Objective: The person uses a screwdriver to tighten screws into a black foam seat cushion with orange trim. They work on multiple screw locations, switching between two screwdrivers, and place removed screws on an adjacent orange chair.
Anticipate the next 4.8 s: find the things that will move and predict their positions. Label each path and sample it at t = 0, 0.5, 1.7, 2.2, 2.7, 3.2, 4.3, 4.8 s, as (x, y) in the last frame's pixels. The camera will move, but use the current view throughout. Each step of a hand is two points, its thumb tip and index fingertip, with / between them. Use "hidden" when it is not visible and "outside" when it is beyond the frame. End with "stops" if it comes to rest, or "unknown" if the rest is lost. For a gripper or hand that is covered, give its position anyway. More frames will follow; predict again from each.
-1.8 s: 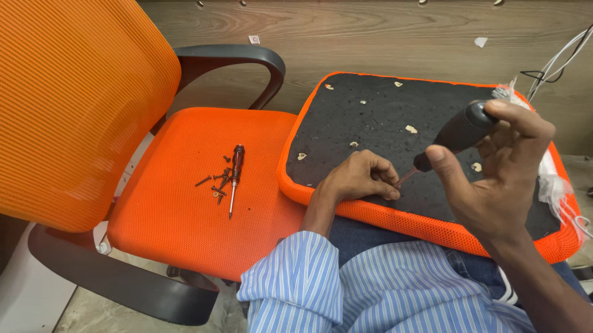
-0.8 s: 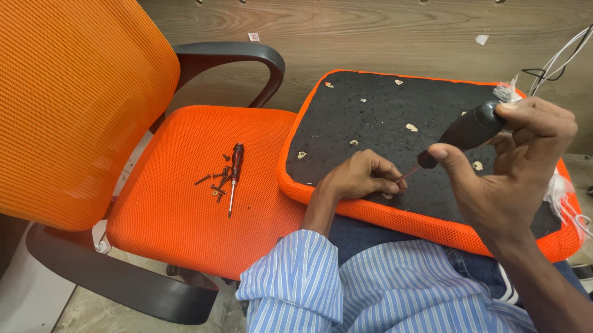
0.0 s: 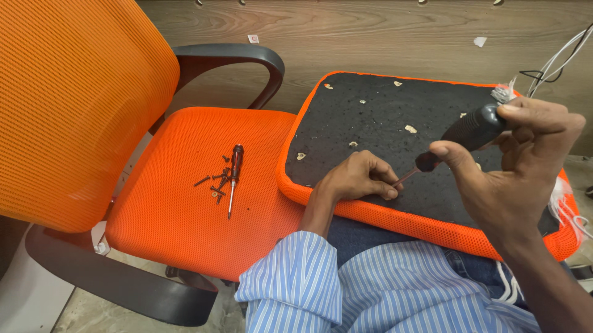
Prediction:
black-handled screwdriver: (461, 138) (461, 142) (437, 131) (435, 132) (445, 133) (465, 132) (440, 151) (432, 143)
left hand: (393, 197)/(400, 187) (400, 197)/(394, 189) (395, 201)/(389, 187) (400, 202)/(396, 185) (401, 190)/(395, 188) (378, 155)/(385, 147) (364, 149)/(364, 146) (354, 147)/(357, 141)
right hand: (440, 146)/(509, 115) (443, 143)/(506, 119) (442, 125)/(471, 98) (411, 158)/(464, 105) (425, 146)/(478, 111) (451, 133)/(502, 107) (447, 141)/(441, 149) (490, 131)/(432, 136)

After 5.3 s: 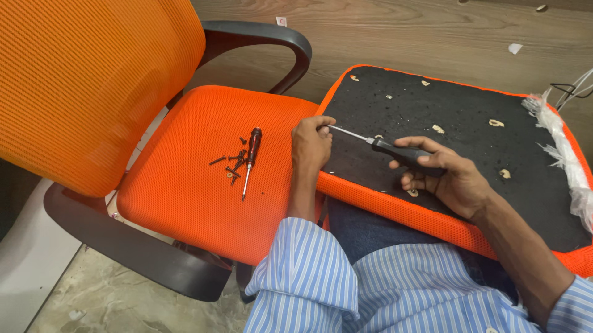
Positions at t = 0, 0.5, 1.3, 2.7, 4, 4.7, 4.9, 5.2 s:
black-handled screwdriver: (394, 151) (309, 162) (273, 165) (331, 145) (455, 143) (470, 142) (463, 141) (469, 140)
black seat cushion with orange trim: (454, 159) (454, 159) (454, 159) (454, 159) (453, 146) (447, 144) stops
left hand: (327, 130)/(331, 121) (253, 138)/(249, 133) (223, 145)/(217, 140) (305, 137)/(281, 121) (361, 179)/(349, 147) (373, 189)/(361, 167) (367, 152)/(356, 152) (360, 145)/(330, 110)
right hand: (425, 160)/(401, 146) (323, 180)/(313, 156) (283, 179)/(279, 158) (345, 160)/(337, 150) (457, 163)/(455, 157) (476, 160)/(473, 151) (470, 161)/(467, 151) (472, 164)/(470, 155)

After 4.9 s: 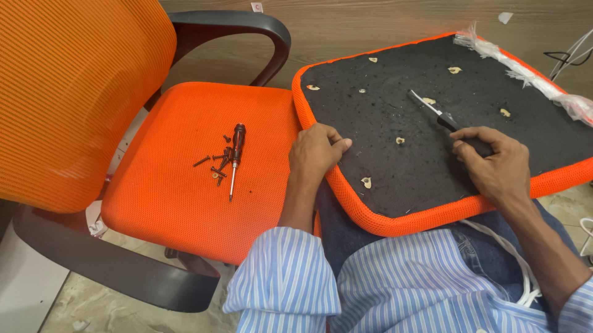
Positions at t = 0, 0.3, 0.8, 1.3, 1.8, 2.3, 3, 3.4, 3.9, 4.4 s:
black-handled screwdriver: (450, 125) (457, 124) (507, 106) (505, 114) (476, 132) (483, 135) (480, 140) (485, 119) (466, 113) (440, 97)
black seat cushion with orange trim: (435, 126) (433, 124) (433, 136) (433, 141) (437, 142) (441, 145) (438, 153) (434, 157) stops
left hand: (352, 144)/(341, 144) (345, 137)/(312, 103) (371, 162)/(345, 134) (391, 187)/(367, 164) (357, 125)/(336, 114) (342, 137)/(310, 116) (350, 194)/(312, 172) (361, 171)/(365, 144) (368, 157)/(389, 148) (383, 158)/(386, 147)
right hand: (459, 145)/(455, 135) (461, 148)/(459, 138) (511, 130)/(507, 125) (512, 139)/(512, 131) (480, 157)/(479, 148) (484, 159)/(484, 149) (489, 170)/(498, 135) (499, 118)/(520, 98) (464, 104)/(500, 87) (422, 103)/(468, 69)

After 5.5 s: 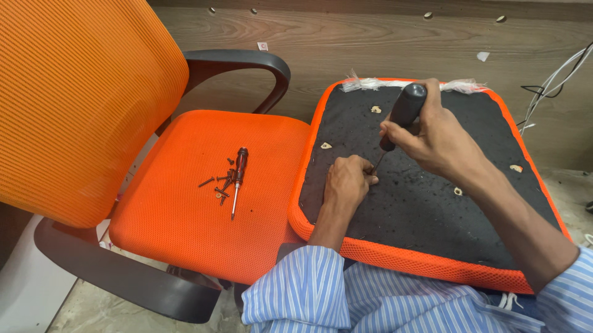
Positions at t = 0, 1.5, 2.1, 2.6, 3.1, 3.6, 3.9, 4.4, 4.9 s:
black-handled screwdriver: (400, 117) (404, 120) (410, 119) (412, 117) (416, 131) (410, 127) (411, 126) (415, 125) (411, 119)
left hand: (374, 180)/(373, 174) (381, 168)/(386, 168) (379, 167)/(385, 169) (382, 168)/(387, 166) stops
right hand: (389, 125)/(418, 101) (390, 135)/(410, 92) (398, 134)/(413, 92) (400, 131)/(415, 92) (418, 87)/(420, 108) (394, 95)/(413, 100) (395, 96)/(415, 100) (401, 96)/(421, 96) (397, 121)/(437, 99)

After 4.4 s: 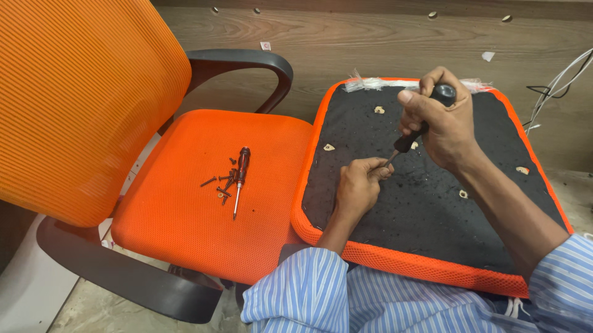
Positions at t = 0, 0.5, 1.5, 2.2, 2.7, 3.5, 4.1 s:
black-handled screwdriver: (419, 125) (414, 119) (411, 118) (409, 115) (412, 115) (412, 118) (419, 118)
right hand: (405, 95)/(425, 95) (401, 120)/(442, 98) (391, 123)/(421, 79) (391, 120)/(414, 75) (397, 116)/(418, 77) (394, 120)/(417, 92) (409, 120)/(432, 96)

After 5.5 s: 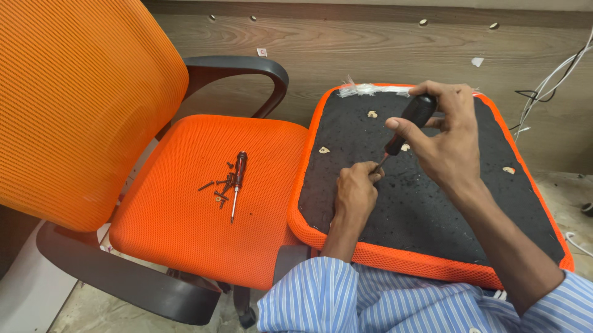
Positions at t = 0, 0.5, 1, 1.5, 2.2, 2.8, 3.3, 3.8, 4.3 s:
black-handled screwdriver: (410, 125) (404, 124) (394, 127) (408, 129) (406, 129) (397, 121) (391, 127) (398, 130) (403, 126)
left hand: (377, 176)/(380, 175) (376, 175)/(379, 182) (372, 178)/(373, 185) (379, 180)/(376, 179) (381, 183)/(376, 179) (380, 172)/(384, 165) (379, 177)/(380, 172) stops
right hand: (389, 123)/(413, 90) (392, 124)/(412, 86) (389, 138)/(409, 90) (404, 134)/(431, 97) (391, 133)/(425, 102) (383, 114)/(411, 86) (376, 127)/(396, 96) (382, 133)/(410, 97) (390, 119)/(418, 96)

